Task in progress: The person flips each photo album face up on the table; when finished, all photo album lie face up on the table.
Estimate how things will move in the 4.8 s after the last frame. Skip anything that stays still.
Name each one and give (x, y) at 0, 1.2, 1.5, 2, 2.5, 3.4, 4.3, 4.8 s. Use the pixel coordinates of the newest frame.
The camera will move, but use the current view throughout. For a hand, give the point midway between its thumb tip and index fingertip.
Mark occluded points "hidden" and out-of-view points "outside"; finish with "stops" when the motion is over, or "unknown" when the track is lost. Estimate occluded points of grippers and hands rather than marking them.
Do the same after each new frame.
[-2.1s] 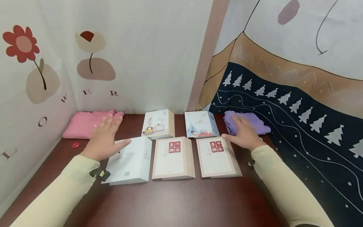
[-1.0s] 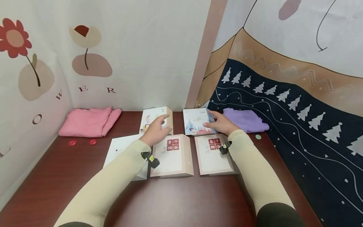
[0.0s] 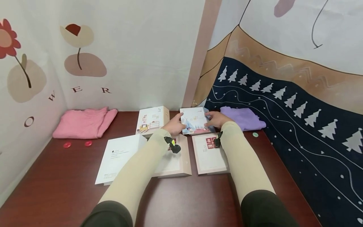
left hand: (179, 119) (179, 119) (178, 120) (178, 120) (177, 119) (184, 118) (182, 117) (180, 111)
right hand: (200, 120) (200, 119) (201, 118) (202, 117) (202, 117) (202, 117) (196, 112) (192, 114)

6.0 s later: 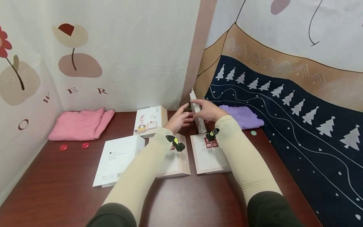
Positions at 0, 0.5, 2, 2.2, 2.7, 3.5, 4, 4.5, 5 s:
photo album with blue illustration: (197, 112) (197, 114) (193, 120) stops
left hand: (183, 108) (185, 115) (175, 116) (171, 114) (155, 110) (135, 114) (137, 116) (141, 116) (147, 111)
right hand: (187, 108) (196, 112) (195, 115) (191, 113) (176, 113) (156, 117) (155, 117) (155, 115) (157, 108)

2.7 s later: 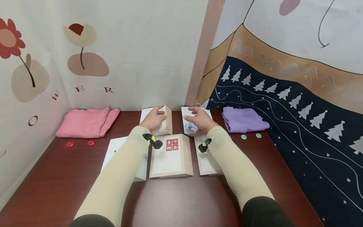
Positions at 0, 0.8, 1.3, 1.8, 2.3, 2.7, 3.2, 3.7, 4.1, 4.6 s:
left hand: (159, 109) (140, 113) (142, 116) (146, 115) (152, 111) (153, 108) (150, 107) (147, 111) (142, 113) (141, 118)
right hand: (180, 113) (160, 117) (160, 117) (160, 114) (162, 108) (158, 106) (152, 110) (155, 116) (158, 115) (161, 114)

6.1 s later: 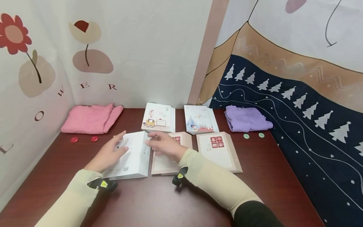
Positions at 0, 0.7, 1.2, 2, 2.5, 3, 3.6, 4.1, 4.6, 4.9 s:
left hand: (121, 139) (119, 147) (122, 147) (123, 142) (114, 142) (108, 145) (107, 149) (110, 146) (133, 143) (149, 147)
right hand: (140, 140) (135, 142) (138, 140) (133, 137) (128, 145) (129, 146) (133, 145) (141, 140) (163, 138) (175, 139)

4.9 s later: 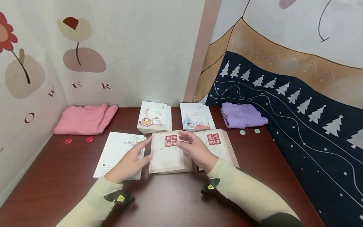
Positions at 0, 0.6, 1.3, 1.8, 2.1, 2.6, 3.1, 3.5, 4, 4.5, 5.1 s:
left hand: (146, 146) (156, 151) (163, 150) (167, 146) (165, 144) (155, 145) (150, 151) (150, 148) (172, 144) (198, 148) (204, 148)
right hand: (172, 137) (181, 142) (182, 137) (177, 136) (172, 139) (168, 150) (172, 149) (184, 147) (213, 136) (228, 138) (228, 137)

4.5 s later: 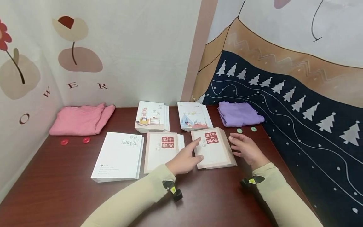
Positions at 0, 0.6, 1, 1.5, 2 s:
left hand: (196, 147) (202, 147) (207, 144) (204, 138) (196, 141)
right hand: (225, 136) (225, 136) (224, 130) (209, 137) (210, 140)

